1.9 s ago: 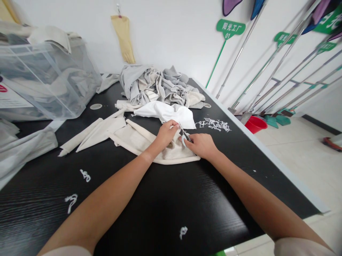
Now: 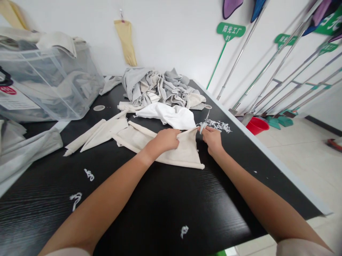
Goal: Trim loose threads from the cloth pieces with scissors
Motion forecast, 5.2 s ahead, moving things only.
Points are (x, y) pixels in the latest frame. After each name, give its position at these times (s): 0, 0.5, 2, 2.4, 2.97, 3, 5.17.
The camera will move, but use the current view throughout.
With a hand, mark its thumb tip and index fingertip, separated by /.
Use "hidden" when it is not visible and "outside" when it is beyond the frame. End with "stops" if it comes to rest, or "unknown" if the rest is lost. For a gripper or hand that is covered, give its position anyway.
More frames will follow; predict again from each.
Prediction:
scissors with pale blue handles: (205, 123) (209, 122) (203, 114) (137, 125) (135, 130) (134, 131) (125, 139)
cream cloth piece with rolled edges: (170, 149) (169, 145) (146, 153) (136, 156) (135, 162) (136, 163) (130, 166)
left hand: (176, 142)/(179, 139) (148, 133)/(149, 132) (116, 139)/(118, 138) (119, 135)/(118, 149) (122, 144)/(127, 137) (122, 144)/(128, 136) (115, 145)/(120, 137)
right hand: (200, 127)/(201, 132) (203, 127)/(208, 131) (197, 121)/(198, 125) (128, 139)/(132, 137) (131, 141)/(146, 141) (131, 142)/(146, 141) (118, 150)/(130, 152)

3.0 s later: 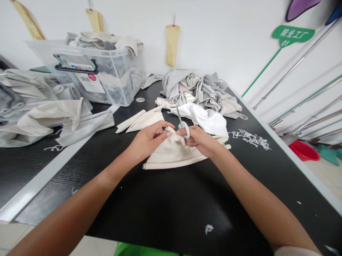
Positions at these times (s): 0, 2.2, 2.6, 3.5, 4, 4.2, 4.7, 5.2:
scissors with pale blue handles: (182, 124) (174, 129) (177, 128) (178, 128) (179, 128) (176, 129) (175, 118) (174, 120)
cream cloth piece with rolled edges: (178, 152) (174, 154) (174, 155) (174, 155) (175, 155) (175, 155) (178, 144) (178, 145)
left hand: (172, 133)/(174, 128) (167, 133)/(169, 128) (171, 137)/(171, 137) (169, 134)/(169, 135) (169, 135)/(171, 134) (168, 133)/(168, 136) (168, 125)/(172, 125) (167, 123)/(170, 124)
right hand: (177, 134)/(189, 136) (168, 138)/(174, 142) (170, 136)/(185, 141) (169, 137)/(180, 141) (171, 135)/(182, 140) (169, 135)/(181, 141) (169, 122)/(177, 128) (167, 124)/(177, 129)

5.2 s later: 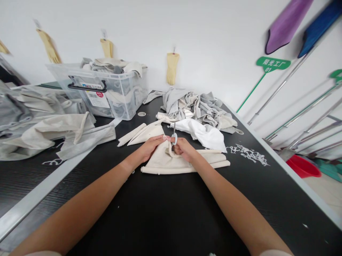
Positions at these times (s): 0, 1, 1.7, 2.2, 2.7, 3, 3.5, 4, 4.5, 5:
scissors with pale blue handles: (174, 135) (173, 136) (170, 139) (172, 142) stops
right hand: (168, 139)/(176, 144) (167, 141)/(177, 145) (169, 145)/(180, 150) (170, 147)/(178, 150) (174, 147)/(181, 149) (174, 147)/(181, 149) (171, 148)/(179, 149) stops

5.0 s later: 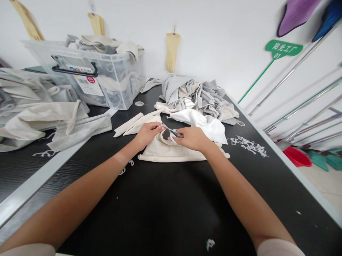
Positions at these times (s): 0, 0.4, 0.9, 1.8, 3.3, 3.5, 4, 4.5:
scissors with pale blue handles: (173, 132) (174, 133) (173, 132) (176, 131) (175, 133) (174, 133) (178, 125) (175, 127)
left hand: (166, 127)/(167, 129) (166, 128)/(167, 130) (167, 129)/(167, 132) (168, 127)/(168, 130) (169, 130)/(169, 133) (169, 130)/(170, 133) (167, 127)/(167, 132) (139, 140)/(138, 140)
right hand: (171, 137)/(180, 140) (173, 137)/(181, 139) (172, 137)/(180, 140) (175, 136)/(184, 140) (173, 137)/(183, 141) (172, 136)/(183, 142) (173, 127)/(177, 135) (170, 131)/(171, 135)

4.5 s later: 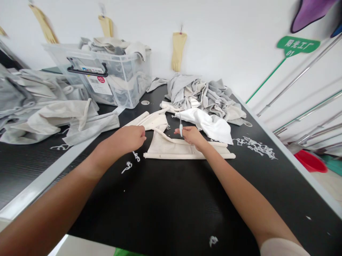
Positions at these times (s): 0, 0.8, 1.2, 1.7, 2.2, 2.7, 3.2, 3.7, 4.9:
scissors with pale blue handles: (181, 126) (182, 125) (183, 124) (184, 125) (166, 138) (164, 140) (164, 138) (158, 142) (152, 149)
left hand: (146, 137)/(144, 137) (152, 161)/(155, 158) (155, 166)/(156, 165) (153, 154)/(154, 148) (148, 152)/(152, 151) (152, 146)/(154, 148) (153, 148)/(153, 147) (151, 148)/(154, 146) (153, 148)/(156, 147)
right hand: (175, 129)/(176, 133) (175, 127)/(176, 130) (178, 127)/(178, 129) (178, 127)/(178, 131) (157, 149)/(155, 143) (156, 148)/(161, 143) (155, 151)/(160, 142) (161, 150)/(162, 143) (162, 155)/(158, 147)

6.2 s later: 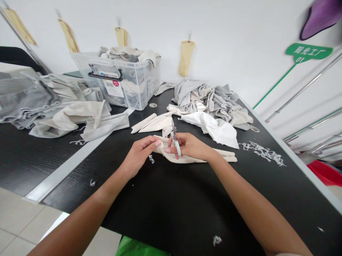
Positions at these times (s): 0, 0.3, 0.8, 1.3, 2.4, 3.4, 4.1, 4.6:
scissors with pale blue handles: (175, 139) (178, 142) (182, 142) (180, 138) (177, 153) stops
right hand: (167, 153)/(170, 148) (172, 150)/(180, 153) (176, 152)/(178, 152) (179, 147)/(189, 152) (177, 158)/(188, 159) (175, 155)/(189, 158) (176, 158)/(189, 161) (176, 158)/(188, 158)

